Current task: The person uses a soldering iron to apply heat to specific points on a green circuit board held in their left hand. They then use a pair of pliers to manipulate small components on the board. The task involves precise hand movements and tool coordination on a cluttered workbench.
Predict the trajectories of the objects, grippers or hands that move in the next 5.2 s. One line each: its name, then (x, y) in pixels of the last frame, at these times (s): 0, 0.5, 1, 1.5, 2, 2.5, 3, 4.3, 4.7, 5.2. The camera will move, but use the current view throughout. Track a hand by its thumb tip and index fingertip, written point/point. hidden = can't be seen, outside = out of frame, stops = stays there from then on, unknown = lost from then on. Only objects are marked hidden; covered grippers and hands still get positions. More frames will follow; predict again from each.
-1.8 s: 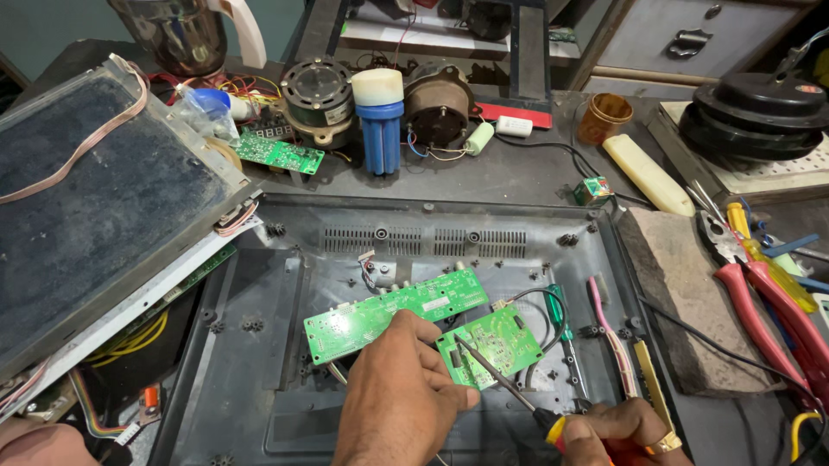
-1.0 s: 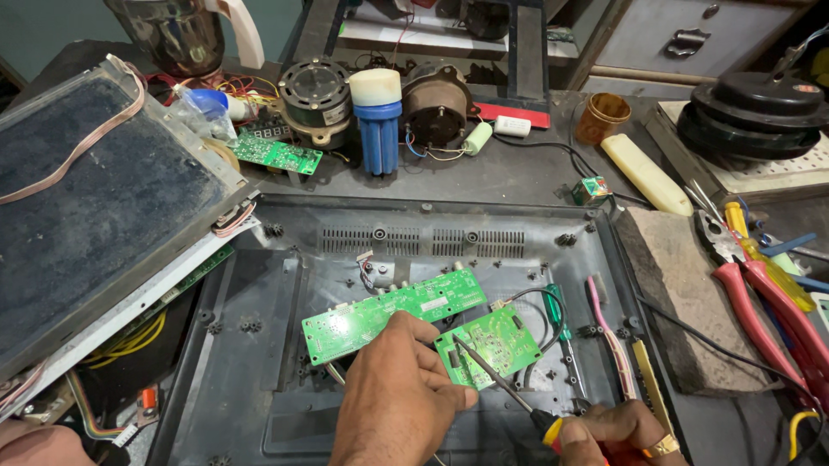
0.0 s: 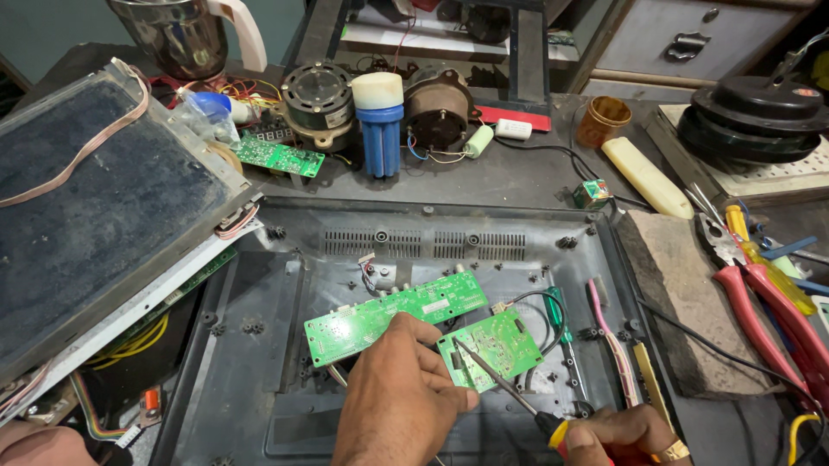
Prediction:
yellow and red soldering iron: (556, 430) (550, 442) (546, 443) (545, 444) (545, 445) (545, 447) (544, 444) (592, 386) (598, 370) (598, 362)
right hand: (578, 426)/(597, 442) (551, 447)/(572, 436) (549, 445)/(555, 443) (545, 454)/(550, 451) (543, 451)/(554, 452) (538, 455)/(543, 456) (537, 457)/(547, 447) (618, 377)/(623, 391) (617, 355)/(620, 366) (612, 343)/(621, 359)

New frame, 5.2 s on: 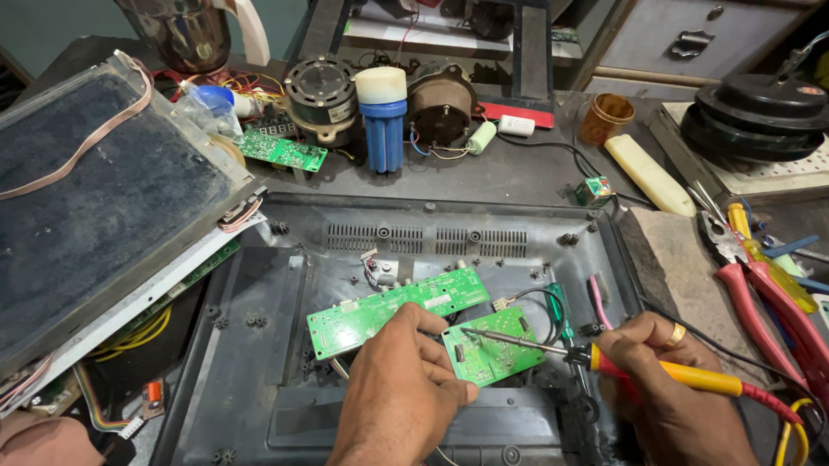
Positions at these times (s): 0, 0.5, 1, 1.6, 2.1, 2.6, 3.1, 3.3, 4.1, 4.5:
yellow and red soldering iron: (596, 357) (608, 350) (586, 383) (570, 411) (573, 412) (568, 417) (552, 426) (553, 428) (556, 432) (546, 440)
right hand: (610, 339)/(618, 354) (624, 336)/(629, 351) (607, 375)/(620, 386) (593, 401)/(600, 417) (597, 400)/(604, 416) (595, 403)/(603, 427) (565, 415)/(583, 436) (563, 413)/(585, 435) (569, 425)/(597, 436) (554, 429)/(577, 438)

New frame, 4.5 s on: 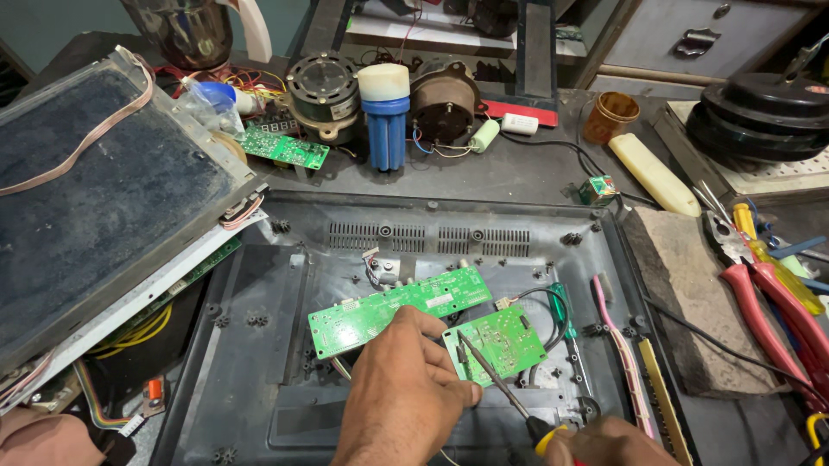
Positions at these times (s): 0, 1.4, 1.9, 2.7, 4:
yellow and red soldering iron: (548, 440) (583, 402) (591, 391) (596, 378) (597, 368)
right hand: (556, 430)/(580, 438) (613, 396)/(618, 409) (618, 384)/(627, 390) (638, 355)/(613, 372) (614, 346)/(602, 362)

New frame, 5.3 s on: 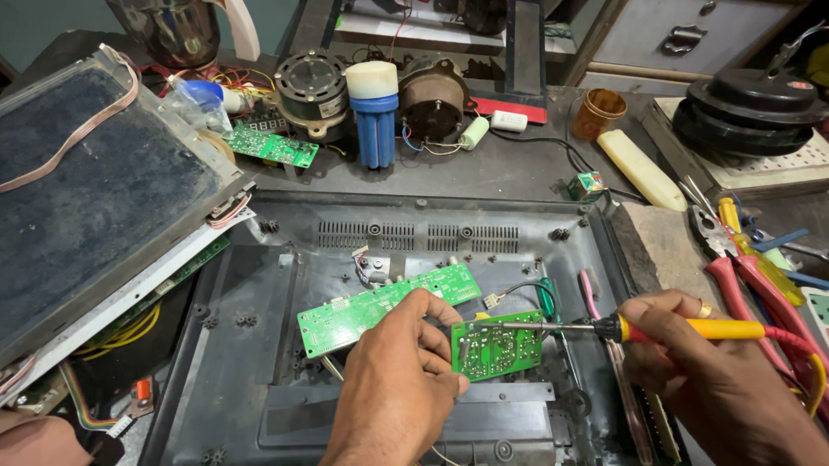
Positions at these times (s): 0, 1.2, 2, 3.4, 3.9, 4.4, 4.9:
small green circuit board: (497, 346) (500, 348) (504, 351) (504, 353) (503, 353) (510, 359) (511, 358)
yellow and red soldering iron: (623, 329) (633, 326) (642, 332) (645, 337) (644, 341) (666, 334) (654, 337)
left hand: (460, 376)/(452, 327) (461, 375)/(459, 334) (461, 380)/(461, 338) (462, 381)/(461, 344) (459, 379)/(461, 344) (466, 378)/(455, 357) (466, 381)/(455, 357)
right hand: (634, 314)/(648, 327) (646, 309)/(648, 313) (659, 317)/(655, 319) (658, 320)/(659, 324) (660, 327)/(662, 328) (688, 314)/(688, 325) (674, 318)/(668, 323)

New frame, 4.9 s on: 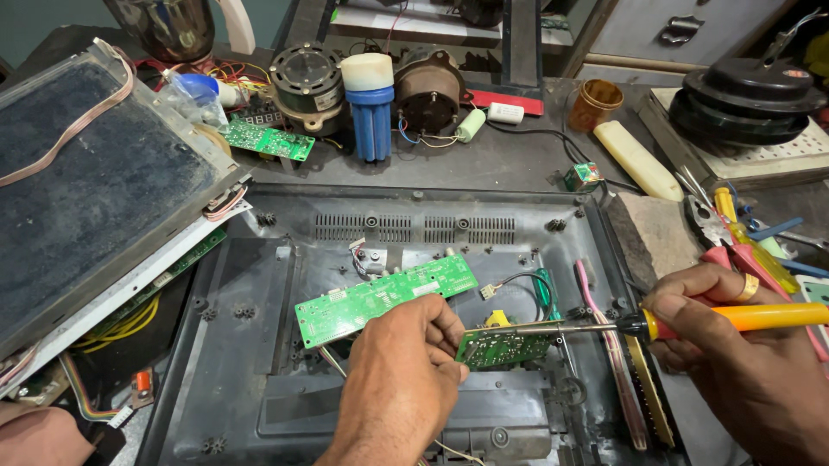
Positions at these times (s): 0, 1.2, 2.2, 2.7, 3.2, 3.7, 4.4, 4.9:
yellow and red soldering iron: (650, 324) (635, 332) (637, 332) (633, 334) (632, 336) (633, 336) (634, 333) (644, 339)
right hand: (670, 304)/(664, 310) (655, 315)/(654, 314) (656, 317)/(655, 316) (650, 322)/(652, 319) (648, 324)/(650, 320) (650, 324)/(649, 319) (650, 319)/(654, 317) (665, 332)/(664, 324)

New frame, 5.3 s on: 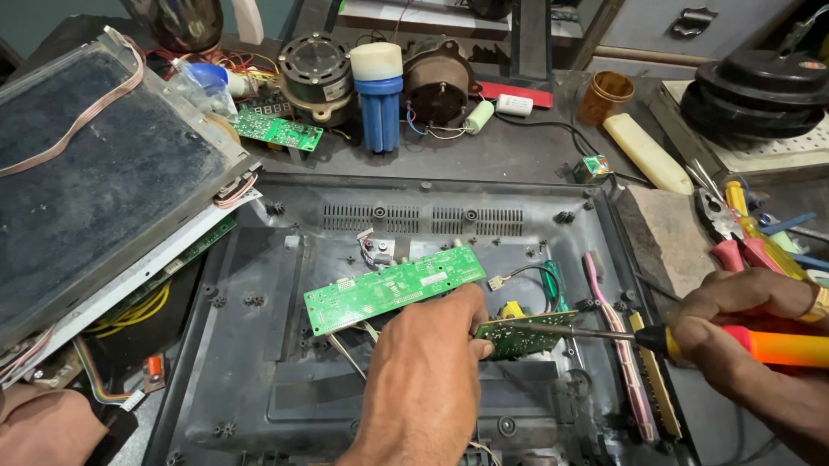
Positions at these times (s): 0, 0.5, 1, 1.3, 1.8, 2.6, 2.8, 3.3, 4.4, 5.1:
small green circuit board: (523, 335) (525, 336) (522, 338) (521, 334) (498, 318) (497, 319) (497, 319) (498, 323) stops
yellow and red soldering iron: (672, 340) (670, 352) (657, 367) (652, 349) (629, 325) (600, 334) (600, 335) (607, 329) (626, 330) (630, 333)
left hand: (487, 347)/(475, 324) (468, 341)/(475, 331) (462, 342)/(473, 332) (487, 344)/(469, 322) (467, 333)/(445, 301) (465, 335)/(444, 306) (467, 336)/(444, 309) (470, 338)/(446, 312) (469, 343)/(452, 317) (469, 345)/(454, 310)
right hand: (694, 338)/(696, 320) (680, 357)/(684, 342) (660, 367)/(669, 354) (683, 343)/(687, 329) (660, 308)/(651, 320) (628, 323)/(618, 332) (625, 323)/(616, 330) (627, 314)/(626, 313) (643, 326)/(647, 323) (646, 325)/(651, 325)

